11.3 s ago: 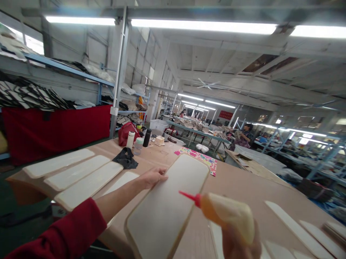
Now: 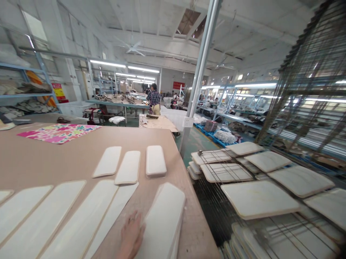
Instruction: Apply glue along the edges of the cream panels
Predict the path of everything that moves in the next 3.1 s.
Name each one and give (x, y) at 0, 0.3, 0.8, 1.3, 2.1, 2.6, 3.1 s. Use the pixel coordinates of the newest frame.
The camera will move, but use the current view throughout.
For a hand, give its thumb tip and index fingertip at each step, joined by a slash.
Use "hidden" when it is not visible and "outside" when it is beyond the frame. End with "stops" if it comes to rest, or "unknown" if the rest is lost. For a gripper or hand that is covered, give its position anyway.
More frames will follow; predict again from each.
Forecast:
cream panel with rounded corners: (161, 224) (165, 220) outside outside hidden hidden hidden
left hand: (144, 223)/(143, 212) (165, 212)/(157, 198) unknown

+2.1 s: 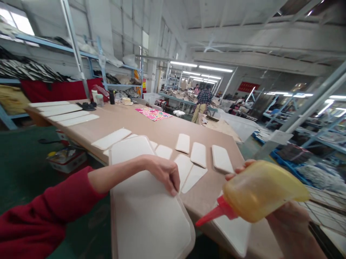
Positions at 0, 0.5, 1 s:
yellow glue bottle with red nozzle: (259, 191) (285, 219) (299, 224)
cream panel with rounded corners: (147, 209) outside outside
left hand: (177, 203)/(177, 200) (180, 245)/(180, 238) outside/(194, 250)
right hand: (284, 198)/(250, 164) outside/(256, 173) (342, 223)/(270, 179)

